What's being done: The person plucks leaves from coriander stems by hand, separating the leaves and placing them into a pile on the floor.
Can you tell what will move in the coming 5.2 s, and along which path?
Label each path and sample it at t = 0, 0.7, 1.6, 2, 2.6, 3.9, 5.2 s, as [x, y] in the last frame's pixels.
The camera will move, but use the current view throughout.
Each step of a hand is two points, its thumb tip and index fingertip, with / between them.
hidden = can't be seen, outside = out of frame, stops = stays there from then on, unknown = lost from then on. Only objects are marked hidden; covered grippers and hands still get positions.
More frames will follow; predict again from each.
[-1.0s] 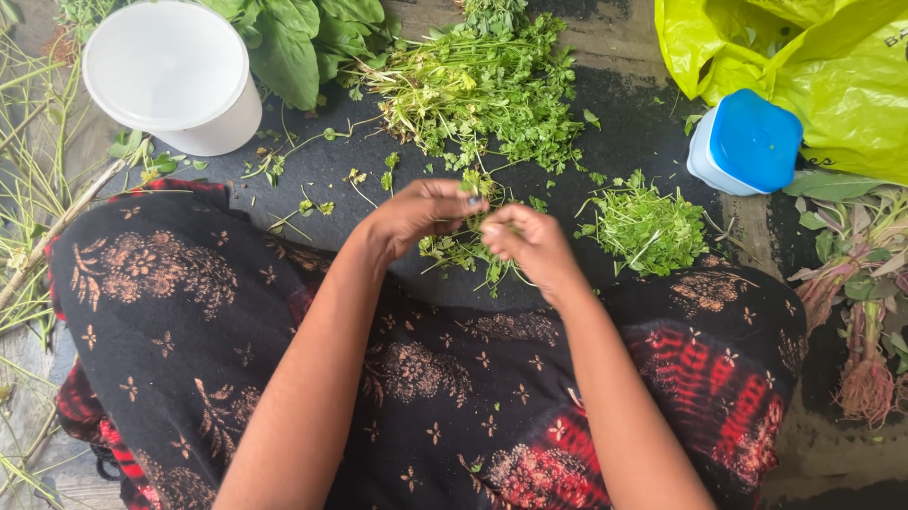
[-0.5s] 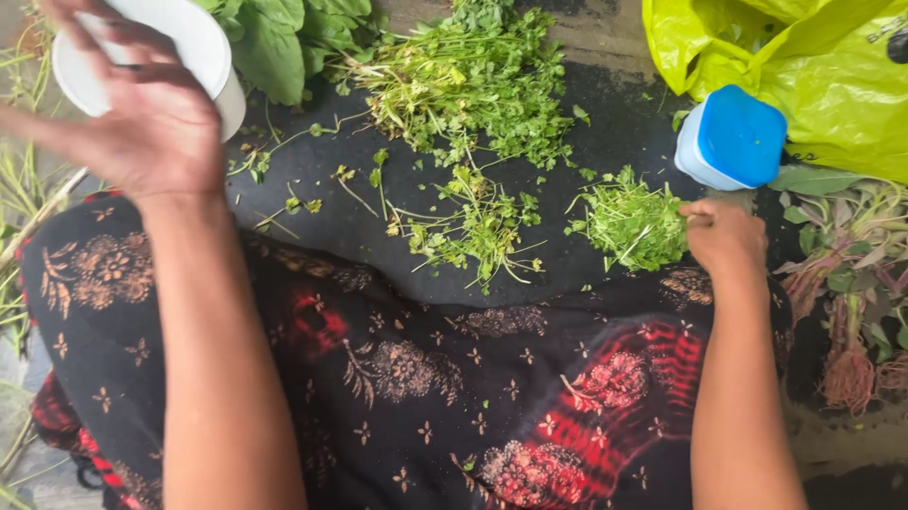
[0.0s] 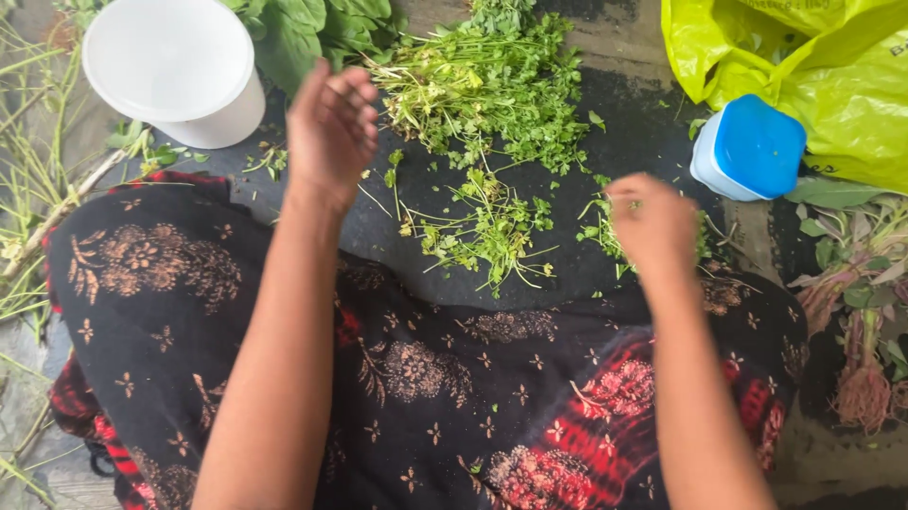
coriander sprig: hidden [486, 211] [490, 231] [497, 240] [499, 228] [663, 222] hidden
coriander sprig: hidden hidden hidden hidden hidden [463, 173] [506, 225]
left hand: [322, 63]/[360, 80] [468, 202]/[470, 197] [482, 218]/[492, 214] [494, 223]/[503, 216] [493, 210]/[495, 219] [453, 159]/[455, 166] [496, 227]/[507, 214]
right hand: [615, 197]/[611, 189] [501, 228]/[498, 230] [503, 247]/[488, 250] [506, 229]/[493, 226] [503, 238]/[500, 232] [667, 239]/[665, 212] [513, 234]/[509, 232]

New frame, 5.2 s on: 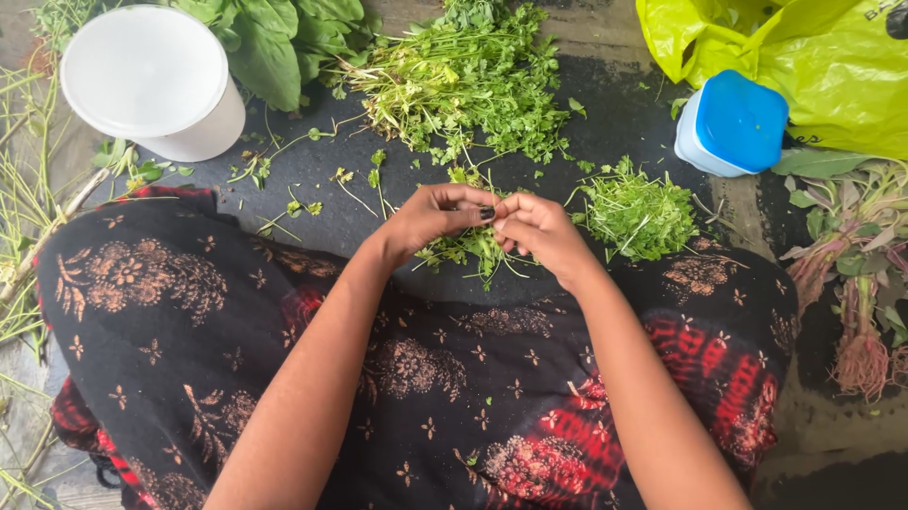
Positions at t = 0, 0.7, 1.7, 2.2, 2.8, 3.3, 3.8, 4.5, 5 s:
coriander sprig: [492, 215] [494, 225] [492, 226] [511, 216] [496, 224] [671, 199] hidden hidden hidden
coriander sprig: hidden hidden hidden hidden hidden hidden [456, 189] [504, 191] [474, 211]
left hand: [482, 219]/[493, 204] [484, 220]/[489, 216] [474, 206]/[479, 205] [469, 198]/[475, 204] [476, 209]/[475, 219] [430, 180]/[432, 180] [434, 182]/[440, 182] [478, 197]/[481, 191] [459, 182]/[470, 183]
right hand: [499, 224]/[496, 223] [503, 231]/[491, 237] [495, 221]/[486, 224] [512, 209]/[504, 212] [487, 216]/[489, 213] [673, 208]/[677, 190] [538, 196]/[531, 190] [515, 200]/[516, 196] [491, 233]/[479, 231]

